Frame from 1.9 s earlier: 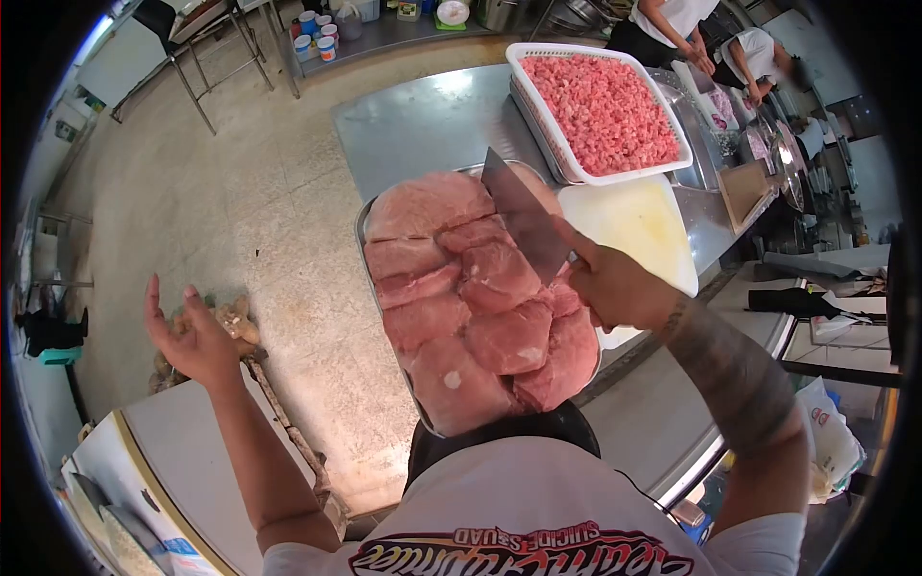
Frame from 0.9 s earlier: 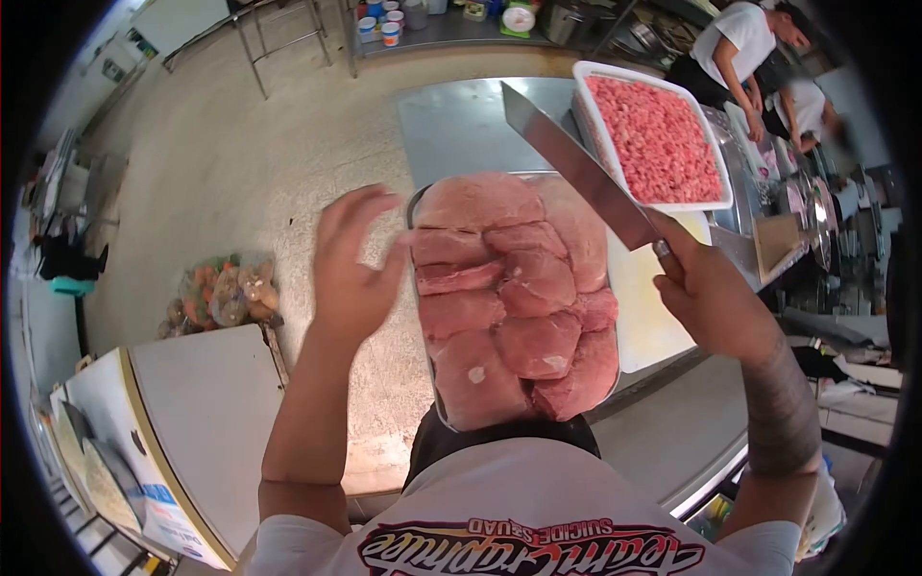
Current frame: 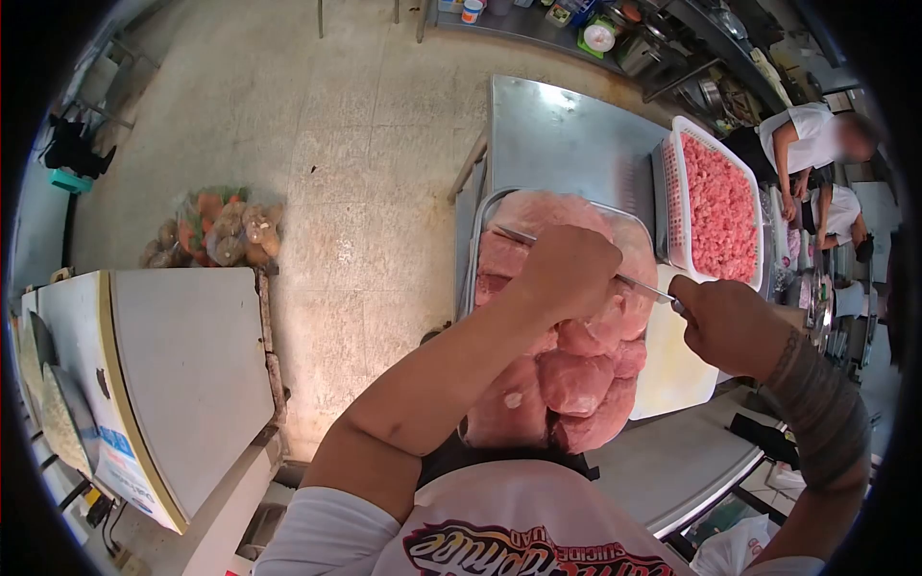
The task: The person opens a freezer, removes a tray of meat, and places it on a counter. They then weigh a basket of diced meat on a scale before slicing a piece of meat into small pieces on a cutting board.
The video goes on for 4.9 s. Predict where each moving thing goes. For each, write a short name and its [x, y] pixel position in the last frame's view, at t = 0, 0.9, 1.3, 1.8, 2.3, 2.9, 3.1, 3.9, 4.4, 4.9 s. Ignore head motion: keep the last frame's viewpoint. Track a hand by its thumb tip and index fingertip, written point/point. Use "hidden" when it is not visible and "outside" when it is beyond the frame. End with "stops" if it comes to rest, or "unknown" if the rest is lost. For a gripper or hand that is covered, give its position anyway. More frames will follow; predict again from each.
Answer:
steel cleaver: [619, 278] [557, 313] [545, 324] [546, 311] [532, 297] [666, 363] [651, 363] [667, 357] [667, 350] [674, 367]
slab of raw pork: [549, 212] [549, 212] [549, 212] [549, 212] [549, 212] [557, 199] [563, 204] [575, 202] [578, 187] [609, 192]
left hand: [598, 282]/[595, 274] [558, 305]/[566, 287] [533, 320]/[551, 298] [521, 318]/[549, 289] [522, 230]/[521, 190] [551, 179]/[524, 183] [551, 192]/[514, 189] [562, 210]/[509, 162] [581, 190]/[560, 148] [588, 210]/[574, 160]
right hand: [697, 325]/[686, 302] [569, 408]/[561, 337] [536, 421]/[536, 363] [527, 405]/[531, 344] [519, 397]/[529, 343] [648, 464]/[667, 420] [641, 454]/[657, 409] [679, 449]/[678, 401] [661, 440]/[671, 391] [630, 449]/[661, 413]

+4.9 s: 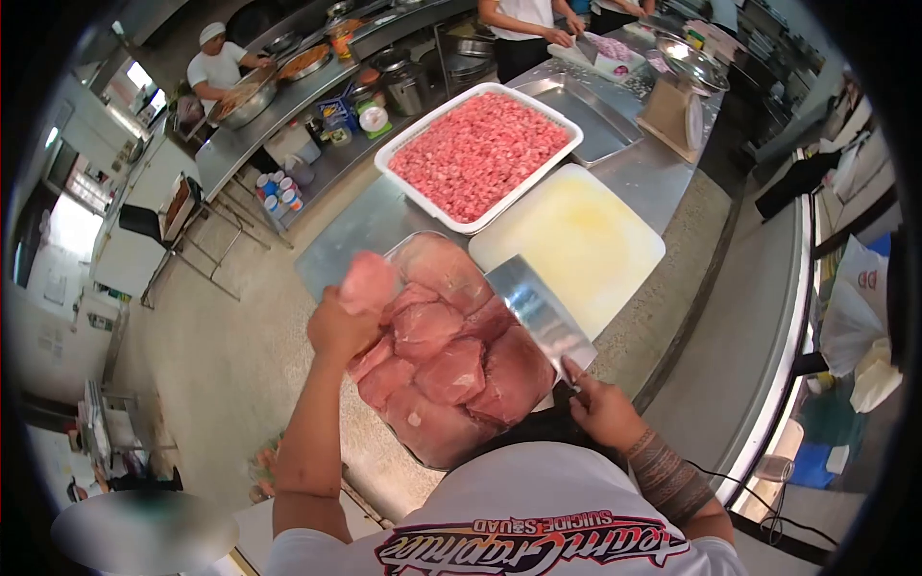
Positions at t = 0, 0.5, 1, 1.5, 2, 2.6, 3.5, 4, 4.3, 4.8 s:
steel cleaver: [540, 315] [620, 270] [619, 234] [615, 230] [611, 227] [617, 232] [604, 235] [592, 253] [602, 241] [592, 254]
slab of raw pork: [366, 287] [449, 329] [587, 297] [592, 274] [606, 272] stops
left hand: [366, 310]/[338, 295] [429, 328]/[417, 315] [569, 312]/[529, 287] [613, 309]/[571, 278] [617, 299]/[582, 280] [541, 196]/[553, 201] [531, 206]/[547, 224] [522, 233]/[537, 247] [527, 216]/[544, 233] [520, 230]/[536, 245]
right hand: [577, 404]/[570, 356] [659, 314]/[654, 305] [661, 269]/[659, 257] [663, 251]/[661, 241] [661, 237]/[647, 227] [667, 233]/[654, 227] [658, 238]/[648, 232] [642, 251]/[635, 248] [657, 241]/[648, 237] [641, 255]/[631, 250]

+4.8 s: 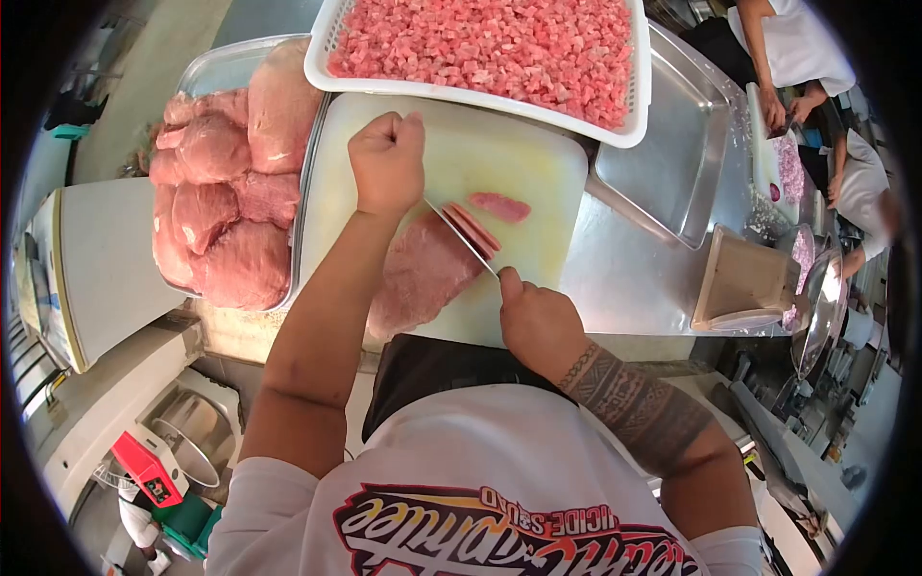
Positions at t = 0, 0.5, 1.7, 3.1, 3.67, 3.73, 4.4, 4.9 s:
steel cleaver: [458, 233] [471, 251] [440, 238] [421, 237] [434, 269] [429, 262] [428, 269] [420, 246]
left hand: [416, 113]/[408, 148] [422, 122]/[412, 160] [397, 117]/[385, 155] [374, 123]/[364, 158] [382, 136]/[371, 175] [376, 132]/[366, 172] [376, 136]/[367, 177] [368, 125]/[362, 163]
right hand: [515, 307]/[513, 289] [536, 340]/[534, 324] [503, 314]/[501, 299] [484, 313]/[481, 298] [511, 353]/[507, 338] [503, 346]/[500, 330] [502, 357]/[501, 343] [485, 318]/[482, 301]

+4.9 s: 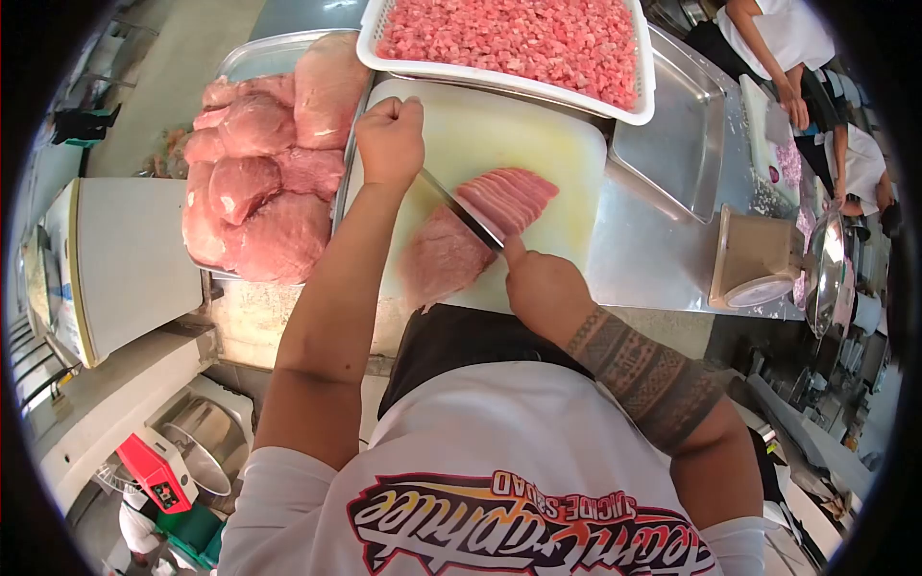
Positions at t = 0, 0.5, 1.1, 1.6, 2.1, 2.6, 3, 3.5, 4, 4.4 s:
steel cleaver: [460, 209] [456, 227] [467, 218] [512, 180] [505, 190] [496, 183] [490, 187] [501, 202] [475, 188] [498, 212]
slab of raw pork: [471, 233] [471, 233] [484, 217] [503, 201] stops
left hand: [411, 100]/[405, 134] [402, 122]/[395, 157] [443, 263]/[422, 226] [429, 130]/[429, 118] [453, 71]/[452, 103] [444, 68]/[439, 103] [434, 84]/[430, 119] [443, 78]/[438, 117] [428, 90]/[421, 124] [439, 94]/[432, 132]
right hand: [520, 280]/[517, 264] [526, 305]/[523, 290] [532, 283]/[534, 271] [581, 268]/[582, 253] [571, 266]/[567, 252] [557, 260]/[554, 245] [554, 262]/[551, 248] [570, 284]/[568, 267] [537, 260]/[533, 245] [571, 296]/[567, 277]

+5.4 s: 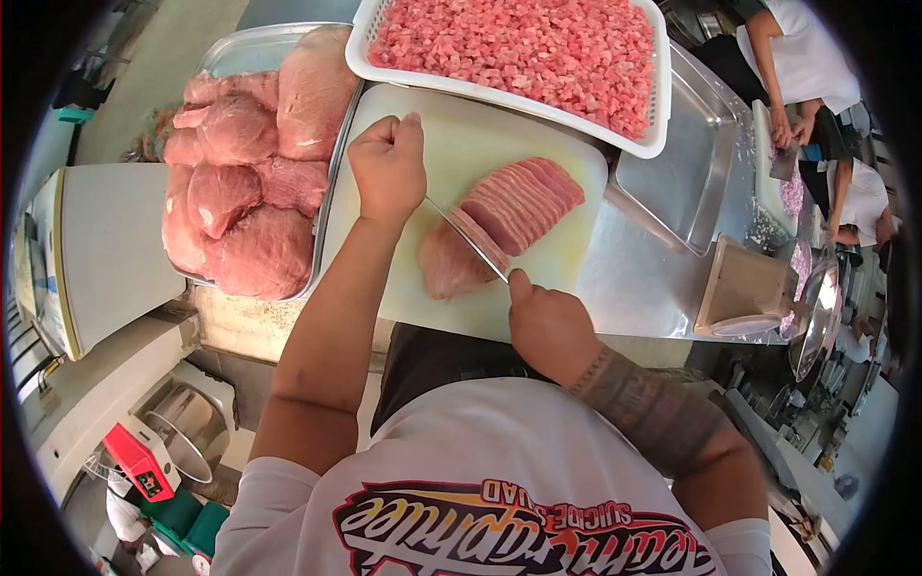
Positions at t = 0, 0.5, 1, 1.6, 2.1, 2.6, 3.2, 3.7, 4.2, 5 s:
steel cleaver: [464, 235] [476, 259] [459, 237] [455, 246] [464, 266] [448, 250] [442, 259] [461, 287] [447, 263] [444, 267]
left hand: [413, 117]/[405, 157] [418, 118]/[407, 164] [409, 120]/[400, 159] [406, 129]/[395, 168] [405, 137]/[394, 181] [395, 128]/[384, 168] [389, 143]/[381, 183] [396, 151]/[388, 195] [390, 140]/[383, 179] [397, 158]/[387, 180]
right hand: [524, 313]/[524, 297] [546, 343]/[544, 324] [518, 308]/[516, 290] [519, 316]/[516, 301] [536, 349]/[535, 334] [514, 317]/[511, 303] [505, 322]/[504, 312] [527, 358]/[529, 345] [506, 333]/[506, 318] [494, 332]/[496, 318]

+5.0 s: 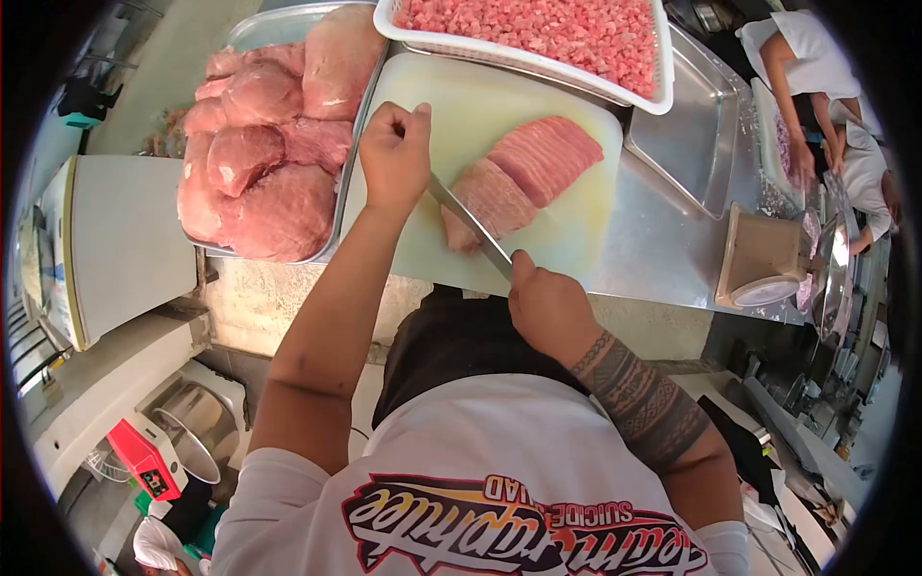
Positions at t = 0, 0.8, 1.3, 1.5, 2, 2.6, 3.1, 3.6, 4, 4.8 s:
steel cleaver: [468, 222] [476, 234] [476, 232] [469, 228] [443, 203] [429, 196] [611, 187] [622, 215] [625, 212] [622, 206]
slab of raw pork: [519, 181] [519, 181] [519, 181] [519, 181] [519, 181] [519, 181] [524, 171] [543, 147] stops
small stack of pork slices: hidden hidden hidden hidden hidden hidden [493, 202] [503, 192] [426, 143] [424, 92]
left hand: [421, 116]/[411, 138] [466, 256]/[457, 236] [458, 244]/[448, 234] [456, 244]/[447, 234] [459, 250]/[451, 239] [456, 247]/[444, 242] [489, 252]/[502, 181] [503, 217]/[519, 172] [435, 169]/[430, 116] [408, 106]/[433, 69]
right hand: [520, 291]/[521, 277] [539, 315]/[541, 281] [559, 326]/[564, 309] [553, 322]/[557, 304] [519, 290]/[520, 269] [500, 284]/[500, 262] [613, 311]/[623, 288] [579, 312]/[596, 298] [582, 306]/[600, 293] [590, 304]/[606, 288]

